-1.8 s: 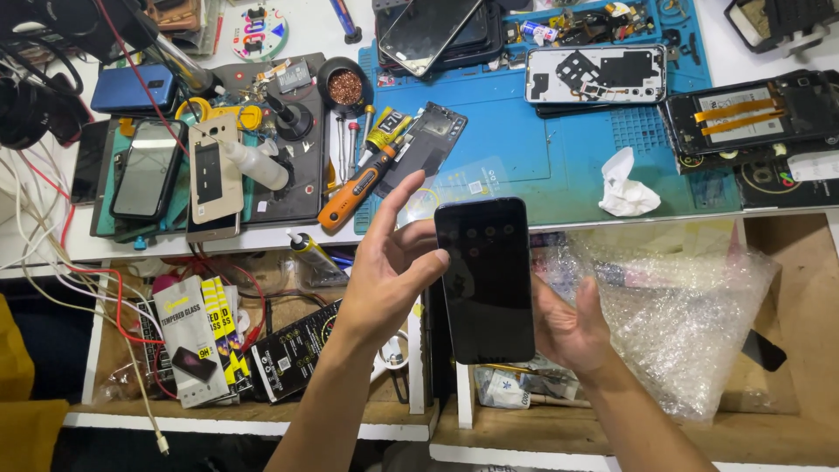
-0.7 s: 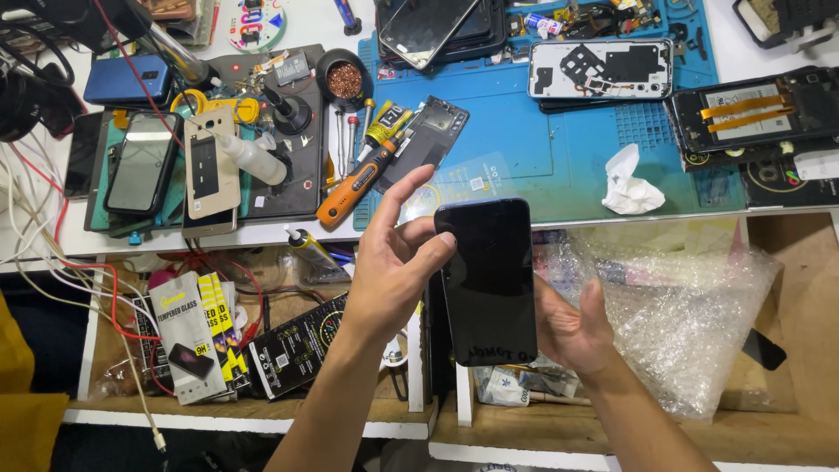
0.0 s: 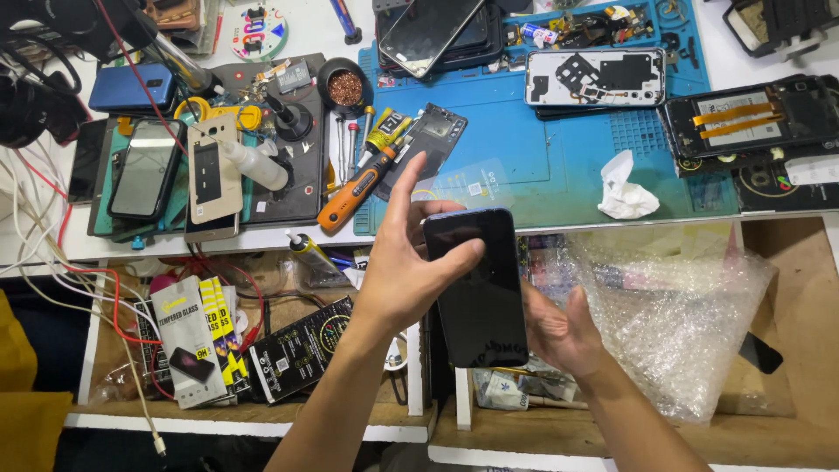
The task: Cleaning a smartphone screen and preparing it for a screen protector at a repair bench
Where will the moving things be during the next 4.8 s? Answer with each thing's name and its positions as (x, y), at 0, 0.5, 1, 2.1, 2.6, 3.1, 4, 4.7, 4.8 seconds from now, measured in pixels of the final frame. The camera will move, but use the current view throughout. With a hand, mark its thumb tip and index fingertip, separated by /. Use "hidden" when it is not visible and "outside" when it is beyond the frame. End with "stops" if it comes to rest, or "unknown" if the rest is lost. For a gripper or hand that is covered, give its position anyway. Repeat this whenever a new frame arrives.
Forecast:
black-screen smartphone with blue edges: (477, 288) (475, 293) (471, 302) (484, 288) (500, 265) (506, 264) (517, 255) (522, 248) (560, 233)
left hand: (482, 252)/(423, 160) (401, 214)/(455, 188) (393, 237)/(524, 217) (395, 233)/(500, 230) (489, 287)/(483, 244) (491, 284)/(488, 239) (490, 272)/(487, 224) (490, 261)/(465, 211) (461, 236)/(456, 206)
right hand: (582, 289)/(487, 268) (583, 284)/(491, 269) (580, 292)/(480, 272) (593, 284)/(491, 263) (496, 320)/(536, 221) (489, 321)/(504, 236) (493, 306)/(540, 205) (497, 290)/(559, 195) (523, 275)/(611, 186)

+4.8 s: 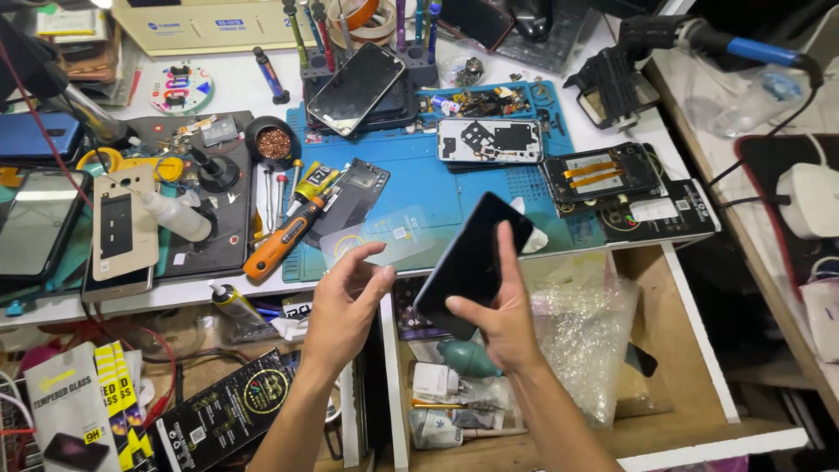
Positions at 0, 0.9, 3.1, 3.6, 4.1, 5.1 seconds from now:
black-screen smartphone with blue edges: (473, 265) (605, 249) hidden hidden (759, 267) hidden
small translucent squeeze bottle: (178, 218) (178, 218) hidden hidden hidden (173, 165)
left hand: (390, 272)/(384, 247) (295, 324)/(291, 340) unknown
right hand: (446, 304)/(510, 224) (558, 256)/(655, 242) unknown

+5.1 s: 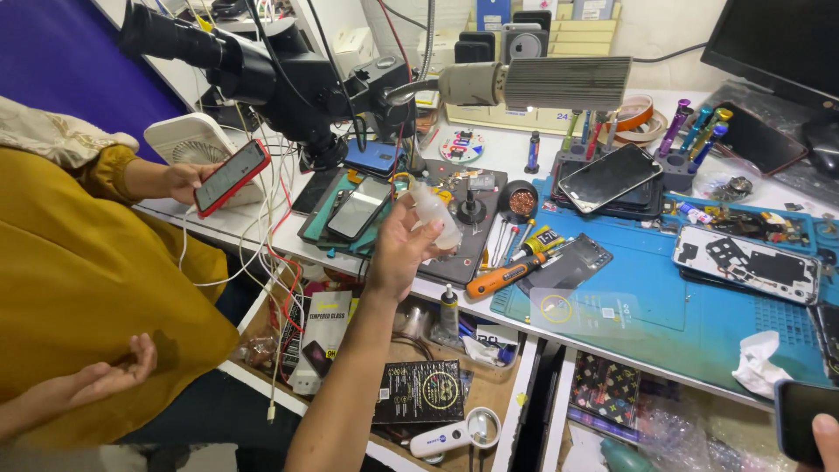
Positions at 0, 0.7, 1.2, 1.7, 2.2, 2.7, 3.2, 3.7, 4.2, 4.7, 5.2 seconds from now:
black-screen smartphone with blue edges: hidden hidden outside outside outside outside outside (789, 405) (736, 398) (761, 397) (814, 406)
small translucent squeeze bottle: (434, 216) (399, 226) (462, 270) (755, 331) (473, 235) (445, 238) stops
left hand: (441, 221)/(428, 192) (412, 232)/(401, 208) (491, 288)/(481, 272) (791, 346)/(745, 336) (485, 245)/(482, 222) (447, 240)/(443, 223) (449, 243)/(440, 215) (420, 251)/(417, 242) outside outside outside

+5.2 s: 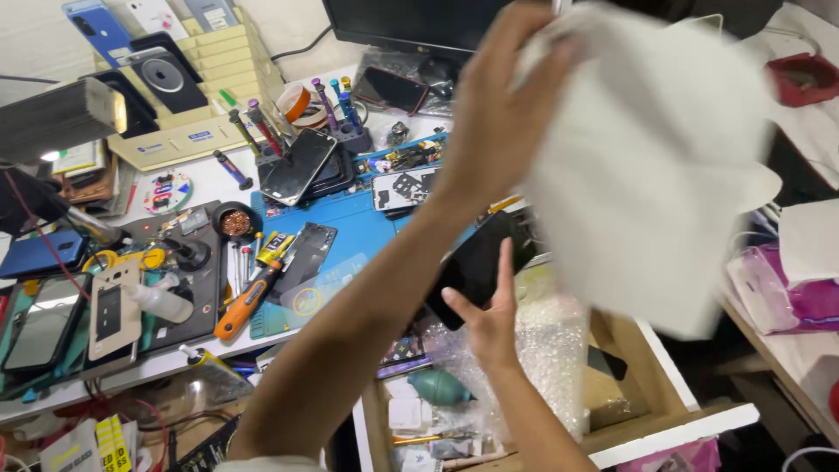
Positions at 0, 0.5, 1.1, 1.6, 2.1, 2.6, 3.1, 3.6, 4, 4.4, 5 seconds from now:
black-screen smartphone with blue edges: (477, 270) (479, 268) (405, 313) (381, 298) (380, 297) (380, 296) (382, 297) (387, 299) (390, 300) (392, 301) (383, 299)
white tissue sheet: (649, 164) (351, 281) (310, 275) stops
left hand: (577, 58)/(572, 34) (336, 252)/(327, 221) (405, 315)/(404, 300) (380, 299)/(376, 280) (379, 299)/(377, 270) (378, 299)/(378, 271) (380, 305)/(380, 280) (379, 309)/(380, 288) (379, 311)/(380, 291) (384, 316)/(385, 293) (382, 306)/(382, 284)
right hand: (447, 291)/(466, 278) (452, 292)/(516, 237) (403, 358)/(428, 269) (412, 333)/(421, 278) (422, 338)/(428, 277) (423, 338)/(421, 279) (427, 342)/(426, 282) (433, 352)/(436, 287) (431, 355)/(435, 288) (431, 358)/(436, 288) (413, 356)/(440, 276)

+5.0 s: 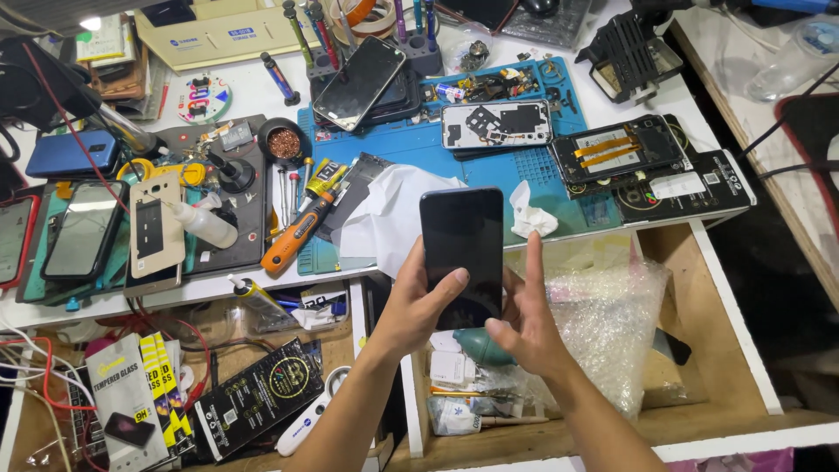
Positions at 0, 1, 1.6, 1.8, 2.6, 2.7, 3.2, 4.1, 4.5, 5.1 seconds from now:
black-screen smartphone with blue edges: (463, 258) (492, 259) (511, 253) (516, 253) (473, 280) (473, 280) (508, 257) (582, 232) (590, 237) (587, 237)
small translucent squeeze bottle: (207, 226) (207, 226) (207, 226) (207, 226) (207, 226) (207, 226) (207, 226) (203, 218) (310, 251) (365, 288)
left hand: (469, 268)/(470, 242) (494, 277)/(480, 234) (268, 246)/(257, 199) (174, 274)/(164, 245) (464, 253)/(464, 221) (463, 253)/(467, 225) (354, 237)/(352, 197) (213, 228)/(195, 211) (325, 278)/(310, 244) (364, 312)/(354, 286)
right hand: (487, 324)/(527, 238) (477, 316)/(500, 232) (489, 294)/(532, 216) (490, 291)/(542, 213) (458, 326)/(498, 234) (458, 327)/(496, 235) (485, 298)/(540, 213) (550, 253)/(631, 206) (553, 252)/(645, 204) (552, 253)/(640, 204)

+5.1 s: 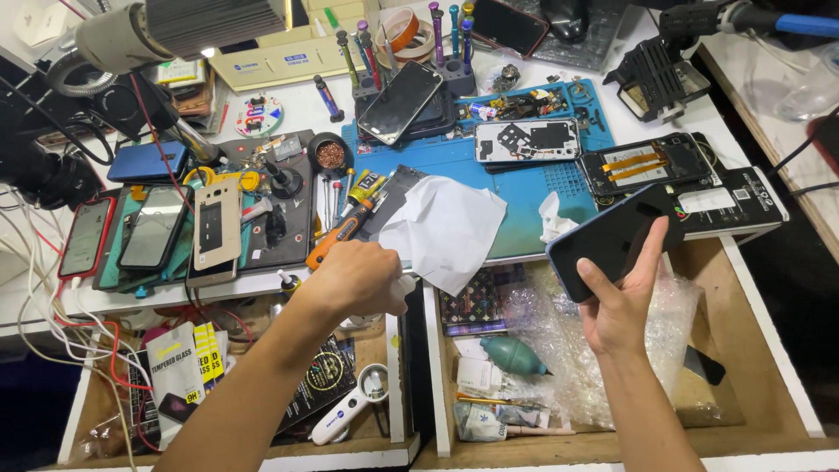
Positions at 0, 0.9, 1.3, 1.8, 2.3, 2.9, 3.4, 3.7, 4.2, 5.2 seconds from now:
black-screen smartphone with blue edges: (615, 243) (614, 241) (596, 240) (605, 246) (603, 246) (607, 246) (572, 212) (578, 236) (581, 238) (603, 249)
small translucent squeeze bottle: (401, 286) (354, 256) (269, 214) stops
white tissue sheet: (443, 231) (443, 231) (443, 231) (443, 231) (462, 237) (391, 350) (439, 368) (447, 369) (461, 340) (538, 358)
left hand: (400, 307)/(391, 284) (369, 276)/(365, 255) (285, 218)/(264, 198) (415, 277)/(407, 258) (430, 234)/(421, 237) (426, 278)/(425, 273) (456, 305)/(447, 285) (462, 305)/(458, 293) (473, 273)/(468, 265) (529, 279)/(521, 279)
right hand: (581, 256)/(668, 213) (579, 261)/(662, 218) (565, 261)/(643, 216) (571, 264)/(650, 222) (573, 261)/(655, 222) (569, 260)/(660, 222) (530, 222)/(625, 195) (541, 241)/(630, 225) (545, 245)/(632, 232) (554, 254)/(655, 250)

